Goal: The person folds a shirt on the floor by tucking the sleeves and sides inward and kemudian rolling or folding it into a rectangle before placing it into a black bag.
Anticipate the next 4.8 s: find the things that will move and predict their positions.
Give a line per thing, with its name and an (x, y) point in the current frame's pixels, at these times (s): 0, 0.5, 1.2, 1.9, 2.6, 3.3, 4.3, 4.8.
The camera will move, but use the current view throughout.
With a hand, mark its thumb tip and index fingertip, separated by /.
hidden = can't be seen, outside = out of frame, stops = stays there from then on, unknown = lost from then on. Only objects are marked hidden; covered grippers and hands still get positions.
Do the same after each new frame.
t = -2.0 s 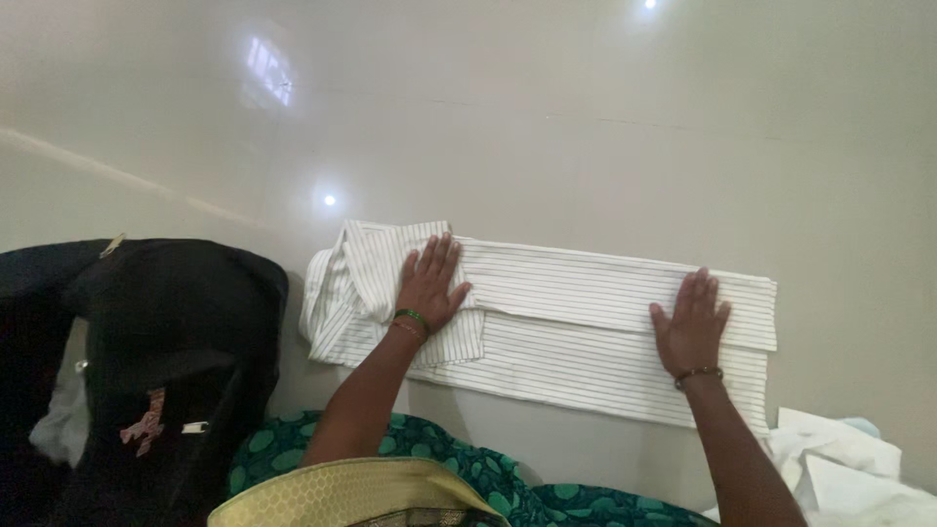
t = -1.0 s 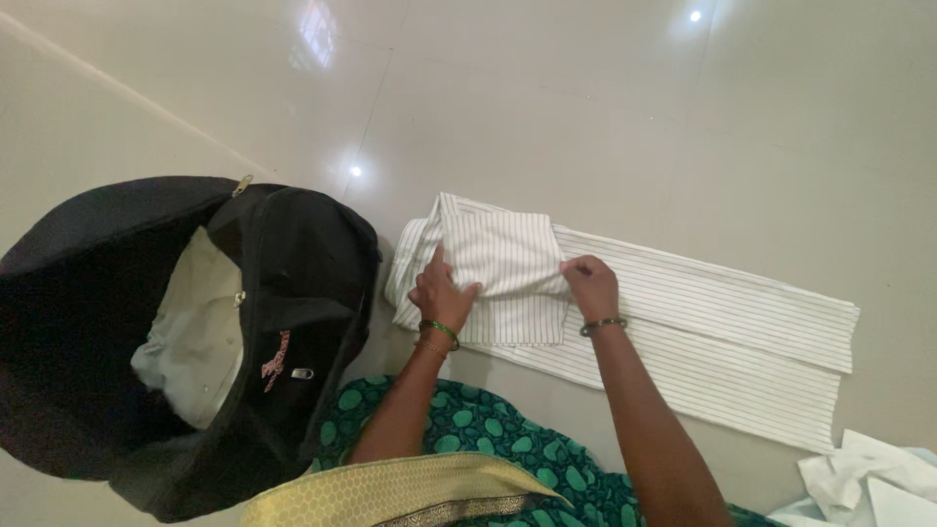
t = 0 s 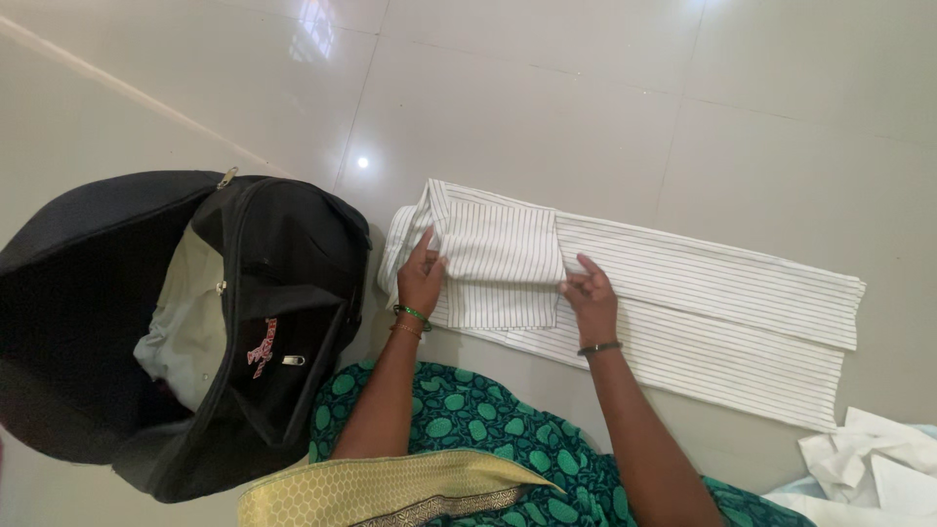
left hand: (443, 262)/(429, 228) (450, 268)/(436, 233) (458, 223)/(450, 209) (446, 340)/(455, 336) (506, 198)/(500, 185) (449, 260)/(447, 232) (455, 262)/(450, 235) (460, 266)/(454, 245)
right hand: (562, 288)/(577, 258) (559, 285)/(566, 268) (532, 231)/(544, 224) (557, 353)/(543, 347) (587, 269)/(587, 265) (567, 285)/(602, 262) (559, 300)/(589, 265) (566, 297)/(589, 269)

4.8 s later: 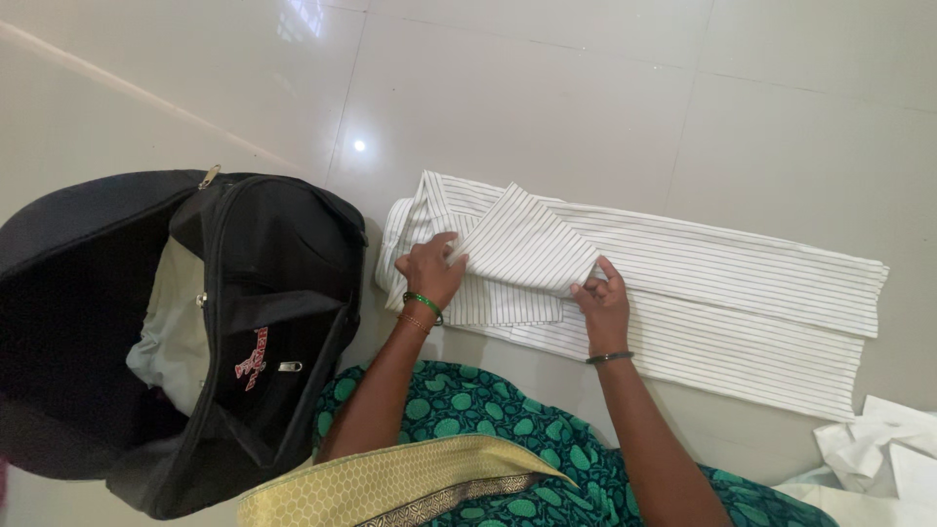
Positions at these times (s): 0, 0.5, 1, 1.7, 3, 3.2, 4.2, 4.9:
left hand: (463, 261)/(456, 239) (452, 254)/(447, 229) (503, 259)/(502, 220) (531, 263)/(529, 223) (534, 259)/(529, 218) (533, 258)/(529, 217) (463, 208)/(440, 171) (497, 217)/(481, 183)
right hand: (574, 291)/(597, 261) (581, 290)/(608, 261) (522, 298)/(524, 258) (547, 262)/(569, 224) (689, 258)/(723, 221) (744, 264)/(791, 235) (498, 242)/(513, 199) (509, 234)/(522, 196)

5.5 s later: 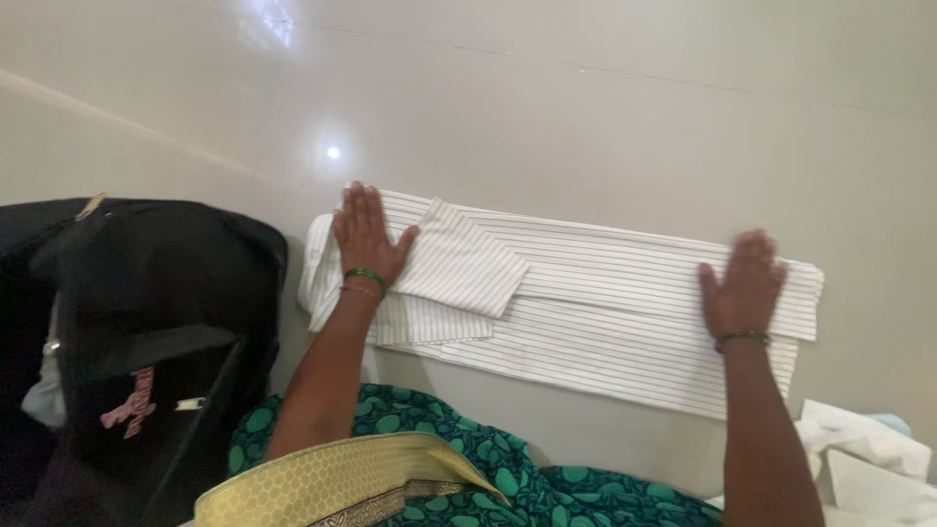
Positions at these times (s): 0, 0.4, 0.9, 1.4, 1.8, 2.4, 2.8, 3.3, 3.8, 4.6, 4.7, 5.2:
white striped shirt: (553, 300) (553, 300) (550, 298) (548, 300) (544, 298) (551, 301) (551, 301) (554, 302) (560, 304) (524, 299) (502, 297) (496, 291)
left hand: (414, 227)/(367, 187) (418, 234)/(375, 193) (503, 326)/(500, 273) (487, 311)/(512, 283) (503, 323)/(515, 287) (525, 286)/(528, 251) (529, 289)/(530, 251) (532, 291)/(532, 253) (631, 341)/(632, 293) (610, 293)/(610, 271) (574, 277)/(591, 267) (582, 294)/(577, 264)
right hand: (702, 265)/(749, 233) (765, 299)/(806, 281) (785, 328)/(780, 347) (787, 332)/(788, 341) (779, 339)/(793, 348) (670, 289)/(706, 255) (801, 335)/(836, 344) (744, 329)/(764, 346) (762, 323)/(766, 327) (679, 307)/(675, 281) (575, 332)/(595, 297) (677, 349)/(697, 338)

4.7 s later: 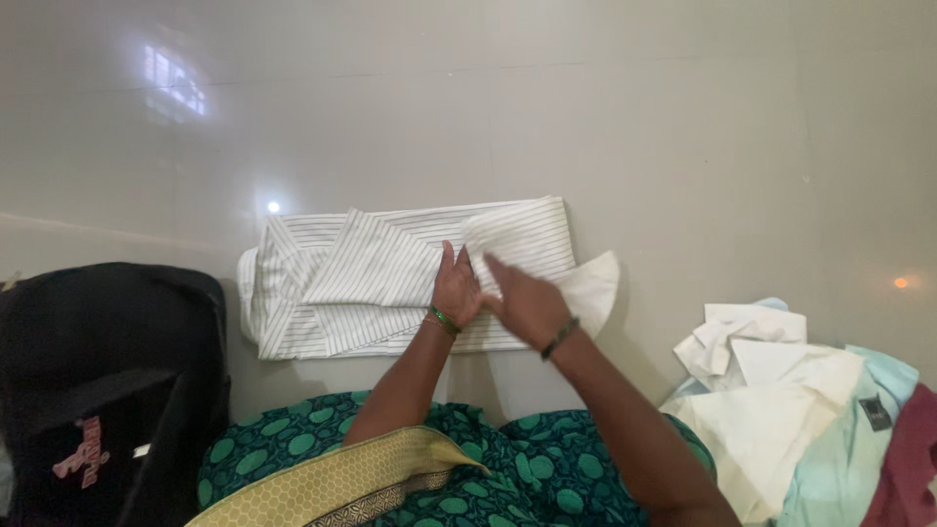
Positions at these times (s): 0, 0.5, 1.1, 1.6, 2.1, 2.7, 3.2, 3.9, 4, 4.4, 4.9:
white striped shirt: (417, 281) (412, 277) (414, 279) (417, 277) (415, 275) (410, 277) (417, 272) (482, 256) (482, 256) (486, 254) (479, 250)
left hand: (476, 243)/(496, 231) (494, 257)/(487, 232) (520, 314)/(500, 268) (497, 343)/(490, 321) (472, 342)/(472, 331) (474, 235)/(458, 211) (527, 205)/(522, 178) (588, 255)/(601, 220) (574, 277)/(586, 240) (539, 282)/(537, 241) (512, 255)/(505, 218)
right hand: (487, 292)/(499, 255) (591, 281)/(609, 266) (572, 290)/(555, 248) (549, 283)/(526, 249) (585, 267)/(583, 248) (497, 341)/(492, 321) (579, 297)/(568, 287) (670, 292)/(680, 284) (678, 301)/(685, 293) (709, 316)/(715, 306) (681, 292)/(696, 282)

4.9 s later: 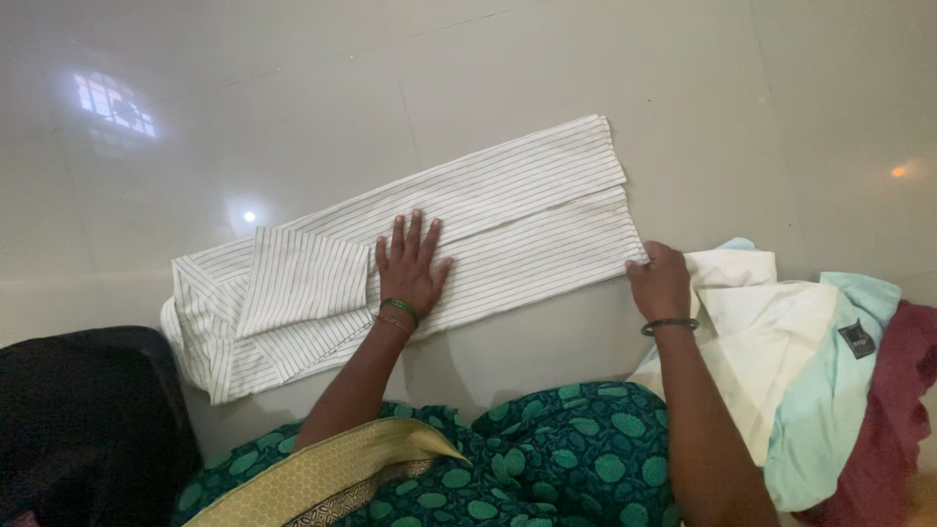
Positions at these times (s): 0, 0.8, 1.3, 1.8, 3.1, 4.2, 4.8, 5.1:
white striped shirt: (407, 263) (386, 282) (403, 279) (358, 290) stops
left hand: (449, 259)/(435, 222) (579, 153)/(575, 137) (584, 149)/(607, 148) (408, 204)/(416, 196) (379, 219)/(345, 163) (374, 244)/(362, 184) (388, 255)/(361, 188) (381, 255)/(367, 197)
right hand: (631, 262)/(645, 250) (617, 277)/(631, 282) (634, 276)/(639, 273) (457, 321)/(459, 315) (427, 352)/(423, 334) (424, 344)/(424, 330) stops

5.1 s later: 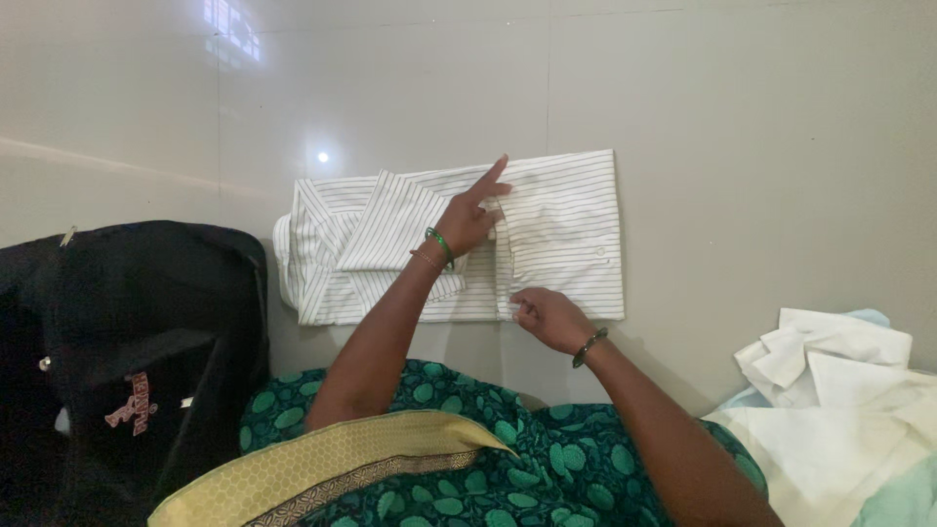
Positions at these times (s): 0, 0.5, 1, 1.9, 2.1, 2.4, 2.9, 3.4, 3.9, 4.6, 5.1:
left hand: (499, 220)/(503, 159) (485, 210)/(478, 179) (497, 184)/(484, 176) (553, 231)/(547, 192) (550, 228)/(537, 187) (550, 217)/(540, 175) (531, 201)/(517, 157) (549, 213)/(537, 172) (510, 183)/(498, 146) (448, 281)/(434, 244) (467, 312)/(461, 271)
right hand: (517, 316)/(517, 302) (509, 328)/(502, 304) (522, 316)/(517, 297) (578, 250)/(585, 217) (569, 260)/(602, 216) (563, 230)/(596, 187) (552, 188)/(575, 148) (574, 211)/(590, 169) (570, 230)/(583, 190) (560, 255)/(586, 213) (583, 248)/(614, 213)

